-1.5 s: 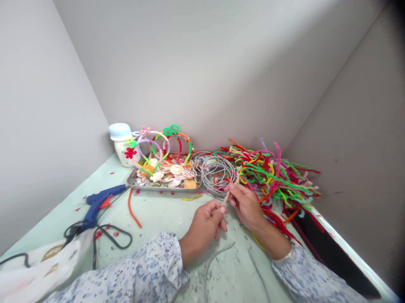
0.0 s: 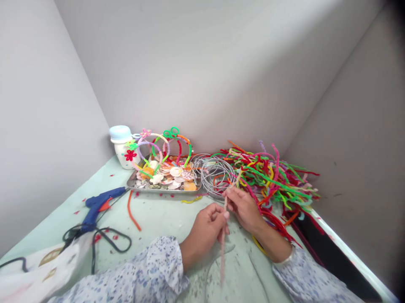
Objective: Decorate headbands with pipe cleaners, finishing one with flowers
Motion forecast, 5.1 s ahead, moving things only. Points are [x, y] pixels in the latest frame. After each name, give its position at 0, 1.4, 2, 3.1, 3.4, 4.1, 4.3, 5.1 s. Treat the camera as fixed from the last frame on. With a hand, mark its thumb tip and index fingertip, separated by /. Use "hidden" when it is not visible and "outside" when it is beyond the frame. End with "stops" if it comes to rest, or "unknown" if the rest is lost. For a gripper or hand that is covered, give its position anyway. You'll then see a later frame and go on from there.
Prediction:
pale pink pipe cleaner: [225, 215] [217, 217] [221, 218] [221, 219] [221, 219] [213, 240] [212, 244] [211, 247]
right hand: [227, 190]/[222, 197] [237, 184]/[229, 186] [236, 183]/[230, 188] [235, 184]/[231, 186] [235, 184]/[229, 188] [227, 190]/[225, 197] [226, 190]/[227, 199] [229, 188]/[225, 194]

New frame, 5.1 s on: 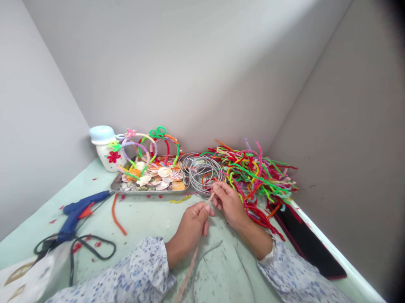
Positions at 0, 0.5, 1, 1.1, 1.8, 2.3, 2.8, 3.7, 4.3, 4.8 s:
left hand: [211, 205]/[215, 216] [211, 205]/[215, 215] [208, 203]/[208, 212] [208, 202]/[207, 211] [207, 203]/[209, 212] [208, 202]/[210, 213] [209, 203]/[213, 211] [209, 203]/[211, 214] [210, 205]/[213, 213] [214, 209]/[215, 216]
right hand: [215, 185]/[212, 191] [213, 189]/[215, 199] [212, 190]/[208, 195] [212, 190]/[209, 196] [209, 193]/[210, 203] [210, 193]/[209, 201] [211, 189]/[212, 200] [214, 188]/[212, 197] [221, 183]/[219, 193] [228, 180]/[226, 188]

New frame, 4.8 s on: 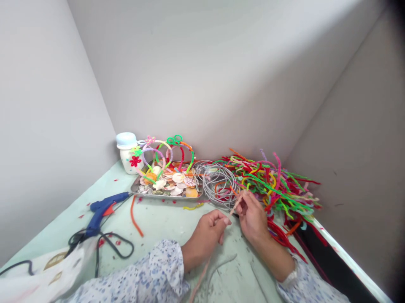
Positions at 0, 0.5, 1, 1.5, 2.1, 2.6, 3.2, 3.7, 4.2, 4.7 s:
pale pink pipe cleaner: [212, 252] [219, 231] [226, 219] [232, 216] [236, 212] [239, 209] [239, 203] [246, 191] [256, 190] [257, 187]
left hand: [229, 220]/[229, 227] [225, 215]/[227, 224] [228, 219]/[228, 227] [229, 223]/[229, 231] [231, 226]/[231, 233] [234, 226]/[231, 234] [233, 222]/[231, 231] [226, 215]/[228, 225] [223, 214]/[225, 224] [219, 210]/[223, 218]
right hand: [244, 191]/[242, 199] [236, 195]/[230, 199] [241, 193]/[234, 197] [244, 191]/[239, 194] [246, 191]/[242, 193] [247, 190]/[243, 194] [245, 190]/[238, 198] [232, 197]/[226, 204] [232, 198]/[227, 205] [232, 198]/[229, 203]

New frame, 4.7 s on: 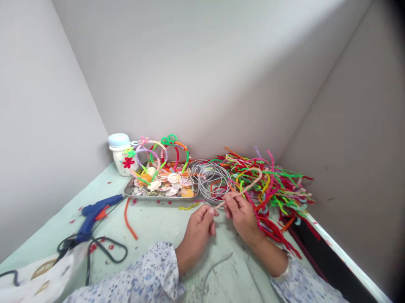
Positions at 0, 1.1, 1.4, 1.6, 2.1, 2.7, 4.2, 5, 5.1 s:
pale pink pipe cleaner: [251, 185] [263, 190] [262, 190] [264, 194] [264, 198] [261, 198] [267, 203] stops
thin grey headband: [204, 287] [204, 287] [208, 297] [210, 294] [228, 279] [227, 280] [222, 270] [189, 234] [187, 231]
left hand: [214, 209]/[218, 217] [227, 227]/[223, 233] [227, 261]/[227, 258] [224, 247]/[227, 251] [214, 208]/[212, 212] [214, 210]/[212, 210] [213, 214]/[211, 207] [222, 222]/[223, 216] [219, 220]/[220, 215]
right hand: [227, 196]/[224, 201] [227, 197]/[224, 204] [225, 198]/[222, 201] [222, 200]/[221, 200] [224, 202]/[224, 202] [217, 207]/[219, 207] [223, 201]/[224, 203] stops

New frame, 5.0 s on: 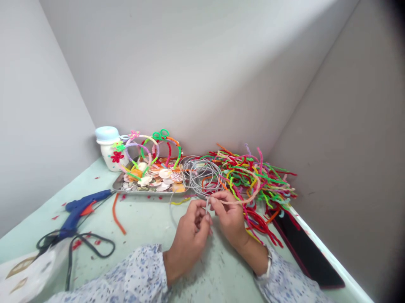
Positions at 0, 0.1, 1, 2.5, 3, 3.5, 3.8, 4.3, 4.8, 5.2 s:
pale pink pipe cleaner: [252, 197] [252, 196] [250, 196] [260, 245] [253, 237] [244, 230] [253, 237] [251, 245] [251, 247] [231, 178]
thin grey headband: [177, 227] [175, 224] [170, 223] [168, 220] [169, 219] [167, 218] stops
left hand: [210, 215]/[211, 209] [207, 213]/[209, 209] [205, 209]/[206, 200] [204, 207]/[205, 200] [206, 207]/[207, 200] [205, 207]/[205, 199] [204, 206]/[205, 199] [201, 206]/[203, 200] [199, 207]/[205, 201] [199, 209]/[210, 204]
right hand: [212, 199]/[211, 199] [212, 198]/[212, 197] [208, 203]/[208, 202] [208, 204]/[206, 203] [209, 204]/[208, 204] [208, 203]/[208, 203] [208, 203]/[209, 206] stops

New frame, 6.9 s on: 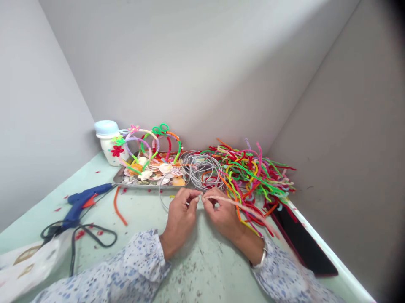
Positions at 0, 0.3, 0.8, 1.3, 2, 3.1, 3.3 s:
pale pink pipe cleaner: [239, 205] [254, 212] [257, 207] [239, 167] [247, 170] [237, 177] [241, 177]
left hand: [196, 198]/[202, 196] [196, 200]/[204, 198] [197, 203]/[206, 205] [197, 204]/[206, 204] [196, 199]/[204, 194] [197, 199]/[203, 198] [196, 199]/[203, 198]

